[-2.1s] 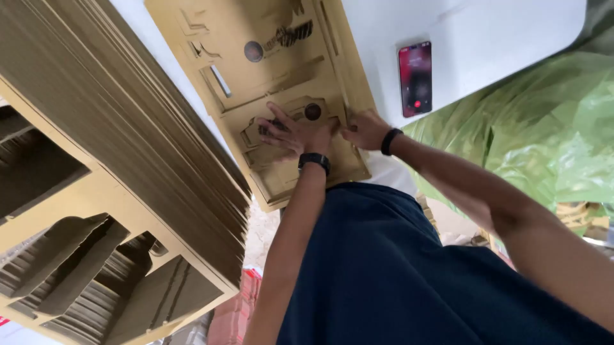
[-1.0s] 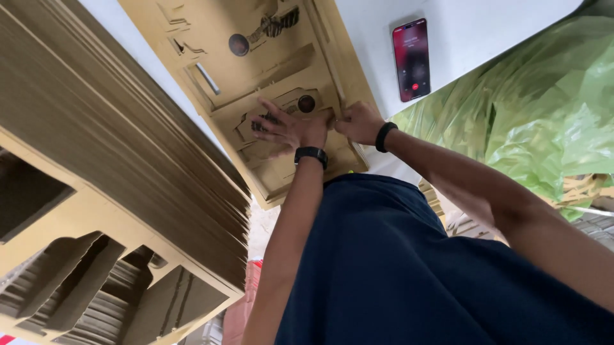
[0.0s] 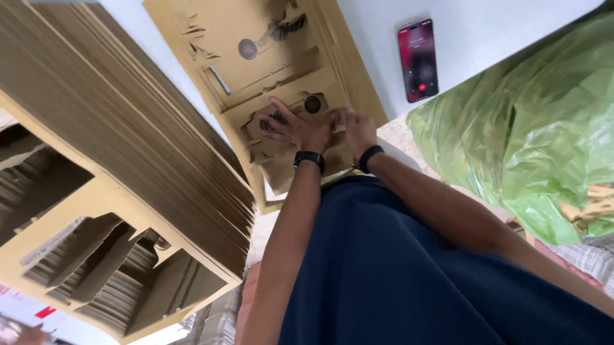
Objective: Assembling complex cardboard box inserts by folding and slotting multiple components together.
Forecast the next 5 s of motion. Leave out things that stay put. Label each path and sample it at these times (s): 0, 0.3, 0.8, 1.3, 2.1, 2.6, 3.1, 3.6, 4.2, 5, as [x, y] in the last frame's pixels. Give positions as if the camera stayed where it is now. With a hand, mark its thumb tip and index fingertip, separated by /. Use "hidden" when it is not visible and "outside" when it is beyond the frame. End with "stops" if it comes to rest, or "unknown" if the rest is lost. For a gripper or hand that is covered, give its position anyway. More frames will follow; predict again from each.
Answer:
brown die-cut cardboard frame: [274, 90] [275, 88] [276, 88] [277, 88] [282, 88] [274, 93] [286, 93] [291, 93] [307, 99] [353, 133]
left hand: [329, 115]/[268, 98] [331, 115]/[270, 97] [320, 102]/[268, 101] [318, 101]/[269, 99] [318, 108]/[266, 103] [257, 129]/[232, 105] [253, 129]/[233, 112] [265, 132]/[245, 116] [283, 138]/[261, 117] [318, 190]/[311, 155]
right hand: [348, 109]/[347, 128] [350, 107]/[348, 127] [337, 103]/[348, 100] [337, 90]/[340, 102] [338, 83]/[338, 94] [329, 94]/[323, 95] [355, 72]/[350, 87] [342, 86]/[346, 67] [306, 148]/[294, 136] [399, 121]/[399, 118]

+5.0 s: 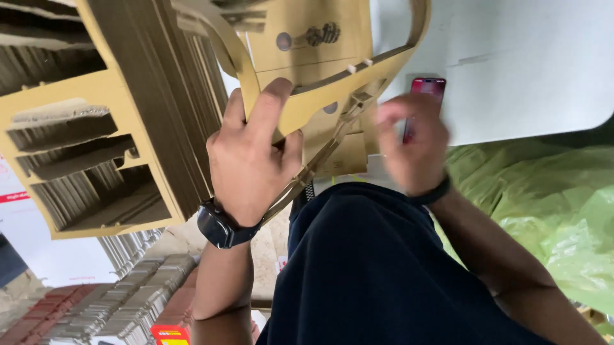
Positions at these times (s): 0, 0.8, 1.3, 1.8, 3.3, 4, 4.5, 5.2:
brown die-cut cardboard frame: [326, 91] [46, 17] outside outside [58, 94] [29, 102] [46, 95] [38, 97]
left hand: [282, 132]/[285, 89] outside outside unknown
right hand: [375, 118]/[374, 111] [344, 10]/outside [58, 144]/[53, 98] outside [94, 111]/[113, 68] [88, 112]/[104, 68] stops

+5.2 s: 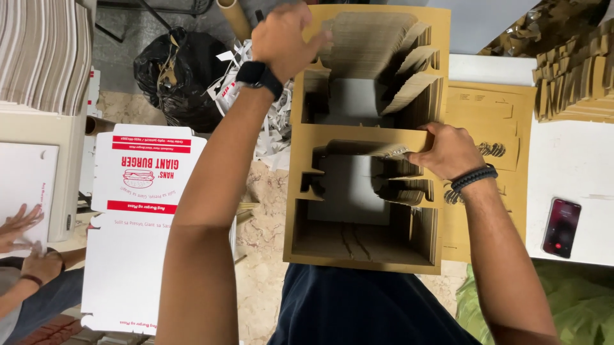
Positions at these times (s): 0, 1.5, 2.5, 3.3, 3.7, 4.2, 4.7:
brown die-cut cardboard frame: [365, 136] [368, 134] [377, 143] stops
brown die-cut cardboard frame: [494, 171] [494, 171] [494, 171] [503, 172] [515, 174] [513, 174] [506, 175]
bunch of printed cardboard blanks: [462, 217] [462, 217] [462, 217] [467, 216] [476, 216] [483, 216] [471, 215]
left hand: [333, 38]/[309, 26] [293, 106]/[292, 99] [253, 247]/[246, 242] [434, 250]/[418, 248] [452, 257]/[438, 241] [461, 255]/[441, 239] [480, 253]/[447, 256]
right hand: [408, 157]/[425, 130] [409, 161]/[428, 128] [502, 269]/[508, 262] [522, 256]/[532, 248] [529, 252]/[524, 244] [540, 247]/[540, 235] [486, 195]/[486, 176]

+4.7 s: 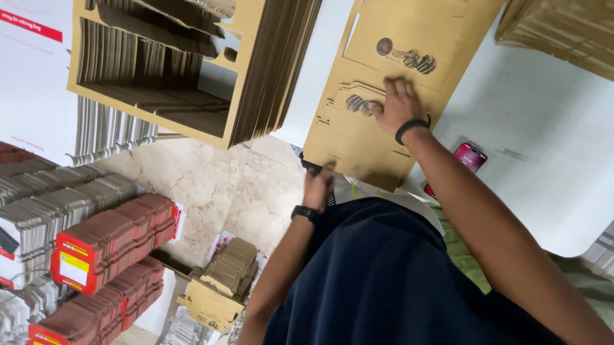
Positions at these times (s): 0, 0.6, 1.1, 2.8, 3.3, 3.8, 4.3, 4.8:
brown die-cut cardboard frame: [393, 81] [396, 89] [394, 92] [405, 71] [380, 100] stops
bunch of printed cardboard blanks: [365, 129] [365, 142] [372, 147] outside hidden hidden hidden hidden
left hand: [337, 162]/[317, 161] [359, 174]/[350, 170] [315, 140]/[304, 127] [341, 111]/[322, 95] [441, 276]/[464, 305] [377, 344]/outside outside outside
right hand: [374, 105]/[386, 83] [369, 125]/[377, 107] [378, 133]/[385, 123] unknown

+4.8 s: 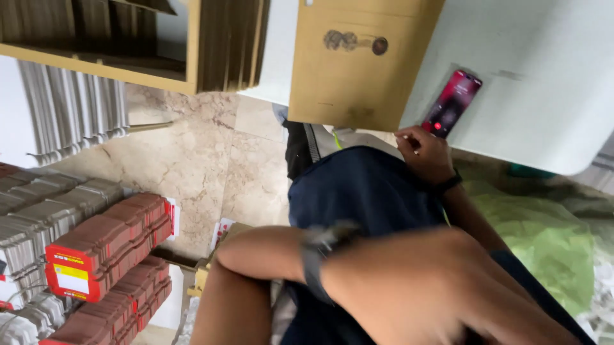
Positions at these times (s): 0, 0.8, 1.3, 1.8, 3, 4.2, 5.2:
brown die-cut cardboard frame: [366, 13] [372, 15] [370, 19] [369, 22] [368, 26] stops
left hand: outside/[484, 319] [357, 92]/[358, 57] [387, 115]/[401, 80] [392, 112]/[398, 77] [311, 81]/[293, 66] [316, 45]/[308, 56] [364, 97]/[371, 70]
right hand: [400, 137]/[398, 133] [396, 120]/[413, 110] [397, 94]/[399, 93] [396, 97]/[393, 103] [399, 76]/[406, 80] [331, 101]/[325, 73] [407, 103]/[423, 91]

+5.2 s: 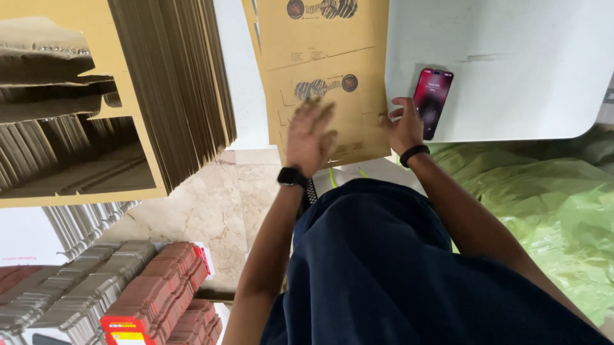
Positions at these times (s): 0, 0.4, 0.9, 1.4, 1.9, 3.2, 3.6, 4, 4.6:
brown die-cut cardboard frame: [321, 61] [320, 65] [309, 80] [306, 93] [312, 100] [301, 109] [296, 86] outside outside
left hand: [332, 131]/[330, 107] [340, 143]/[342, 113] [340, 133]/[338, 102] [327, 123]/[323, 108] [266, 111]/[249, 114] [264, 122]/[230, 107] [216, 212]/[155, 163] unknown
right hand: [381, 117]/[393, 101] [392, 124]/[389, 117] [366, 133]/[365, 123] [370, 141]/[369, 133] [369, 136]/[371, 130] [375, 135]/[374, 129] [432, 135]/[393, 130] [300, 112]/[287, 46] outside

